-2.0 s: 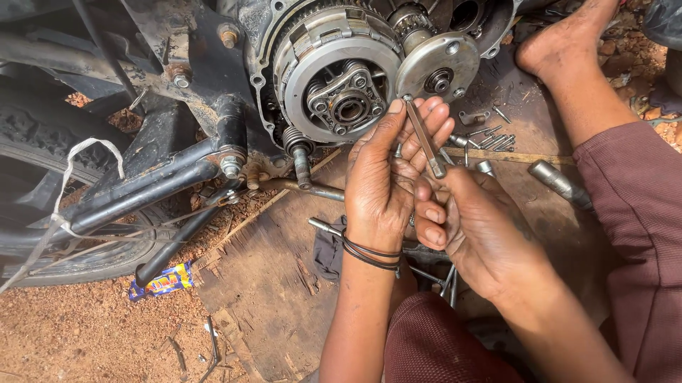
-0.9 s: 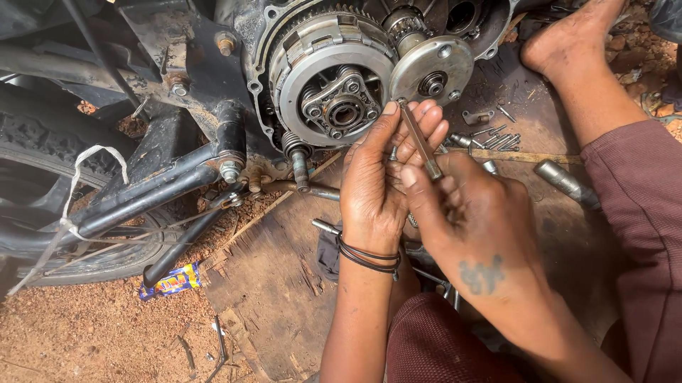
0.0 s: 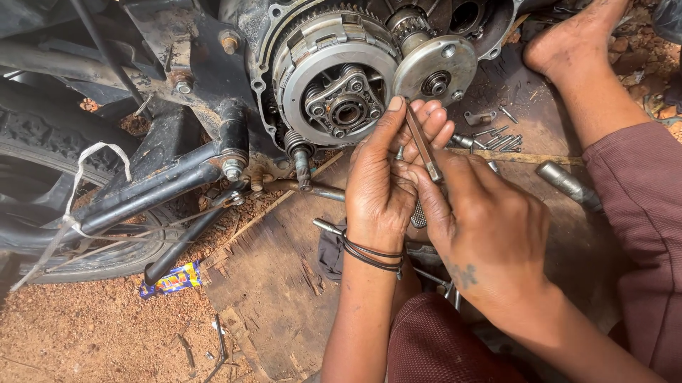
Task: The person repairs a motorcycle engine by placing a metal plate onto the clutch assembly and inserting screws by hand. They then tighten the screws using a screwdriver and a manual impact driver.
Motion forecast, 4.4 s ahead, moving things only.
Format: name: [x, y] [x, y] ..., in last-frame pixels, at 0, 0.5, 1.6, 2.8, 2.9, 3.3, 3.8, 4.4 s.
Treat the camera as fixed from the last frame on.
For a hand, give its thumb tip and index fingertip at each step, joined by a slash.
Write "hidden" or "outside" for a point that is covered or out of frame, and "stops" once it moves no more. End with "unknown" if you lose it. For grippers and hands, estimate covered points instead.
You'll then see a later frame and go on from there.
hexagonal steel screwdriver bit: [423, 143] [424, 138] [424, 147] [486, 223] [476, 229] [416, 202] [460, 201] [416, 180]
small silver screw: [400, 153] [402, 151] [409, 152] [413, 185] [408, 185] [401, 188] hidden hidden
left hand: [390, 106]/[415, 107] [395, 109]/[422, 104] [402, 104]/[429, 102] [363, 138]/[392, 141] [368, 144]/[393, 150] [370, 141]/[404, 153] [412, 196]/[429, 190] [397, 174]/[425, 157]
right hand: [428, 177]/[443, 154] [428, 179]/[443, 182] [446, 189]/[439, 132] [505, 251]/[502, 230] [497, 247]/[490, 219] [414, 206]/[414, 172] [442, 204]/[442, 186] [416, 194]/[417, 169]

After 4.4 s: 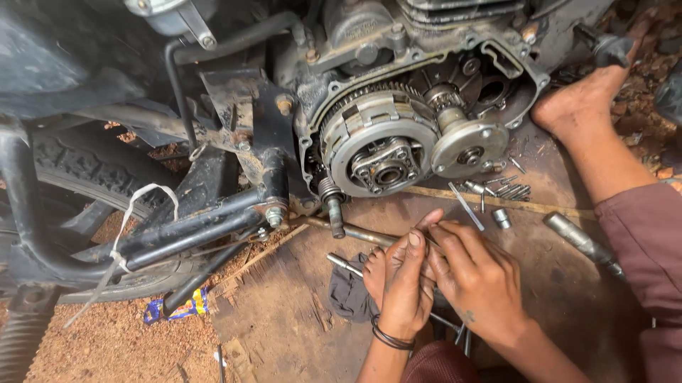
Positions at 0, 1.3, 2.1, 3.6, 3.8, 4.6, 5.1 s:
hexagonal steel screwdriver bit: [433, 240] [430, 189] [437, 187] hidden hidden hidden hidden
silver cross-head plate screw: [440, 168] [440, 168] [429, 180] stops
left hand: [414, 233]/[439, 218] [393, 266]/[407, 278] [413, 277]/[408, 281] [409, 274]/[405, 276] stops
right hand: [432, 253]/[434, 231] [437, 191]/[445, 181] [433, 184]/[444, 179] [429, 194]/[451, 193] [434, 187]/[442, 201] [441, 180]/[422, 207] [432, 186]/[440, 200]

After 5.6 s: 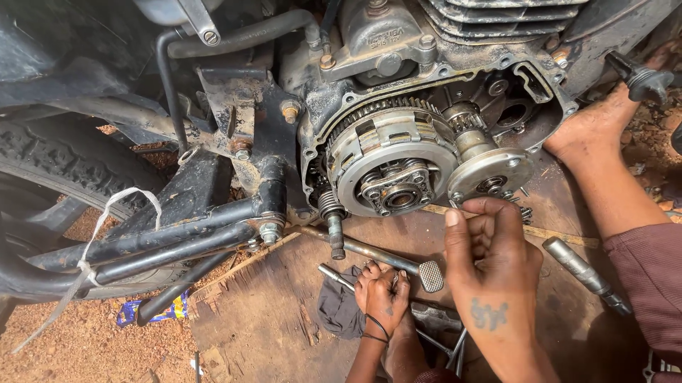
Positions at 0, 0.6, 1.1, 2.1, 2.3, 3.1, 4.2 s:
right hand: [460, 210]/[449, 221] [459, 217]/[442, 233] [450, 206]/[465, 214] [447, 204]/[460, 214] [460, 197]/[444, 217] [450, 198]/[465, 216] [455, 200]/[460, 209]

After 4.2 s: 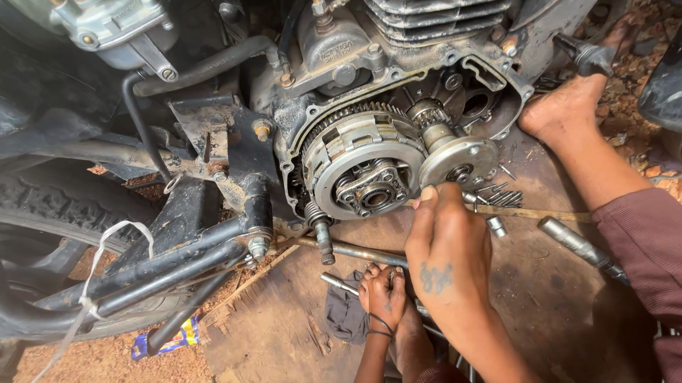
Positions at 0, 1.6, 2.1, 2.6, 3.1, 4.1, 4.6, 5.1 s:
left hand: [402, 275]/[399, 274] [398, 280]/[391, 280] [405, 280]/[396, 274] [405, 284]/[399, 281] [397, 264]/[400, 271] [395, 282]/[412, 296] [381, 282]/[398, 296] [378, 284]/[396, 297]
right hand: [422, 200]/[429, 208] [410, 187]/[433, 181] [430, 183]/[424, 193] [437, 224]/[445, 229] [416, 209]/[425, 223] [417, 211]/[412, 224] [424, 212]/[434, 230] [418, 206]/[411, 235]

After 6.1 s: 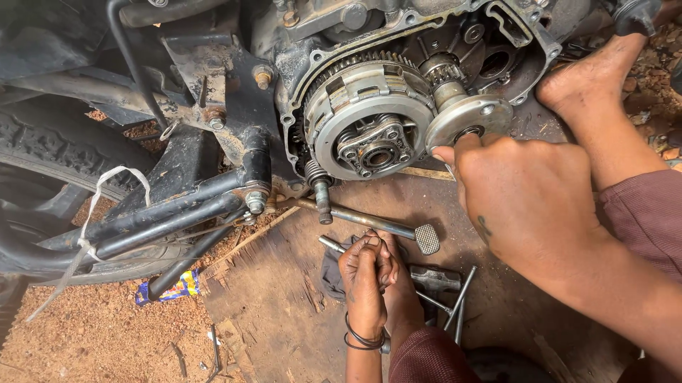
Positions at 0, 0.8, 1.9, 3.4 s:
hexagonal steel screwdriver bit: [450, 169] hidden [453, 265] hidden
left hand: [374, 240]/[388, 256] [366, 240]/[380, 250] [419, 230]/[449, 235] [458, 245]/[469, 245]
right hand: [442, 157]/[481, 174] [442, 153]/[412, 186] [458, 298]/[445, 287] [559, 186]/[528, 186]

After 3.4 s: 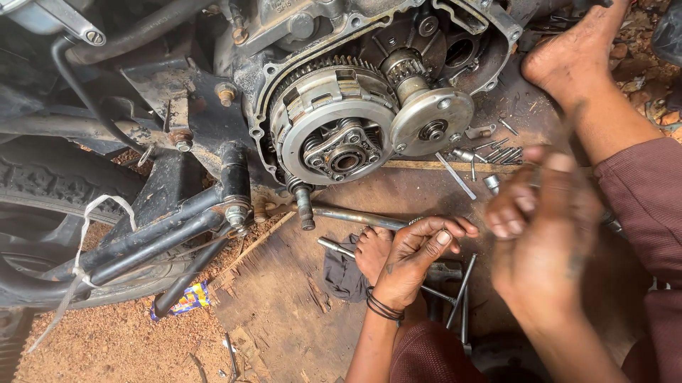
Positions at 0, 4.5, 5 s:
hexagonal steel screwdriver bit: hidden [681, 151] [566, 132]
right hand: [532, 167]/[503, 170] [553, 102]/[521, 137] [573, 164]/[536, 188]

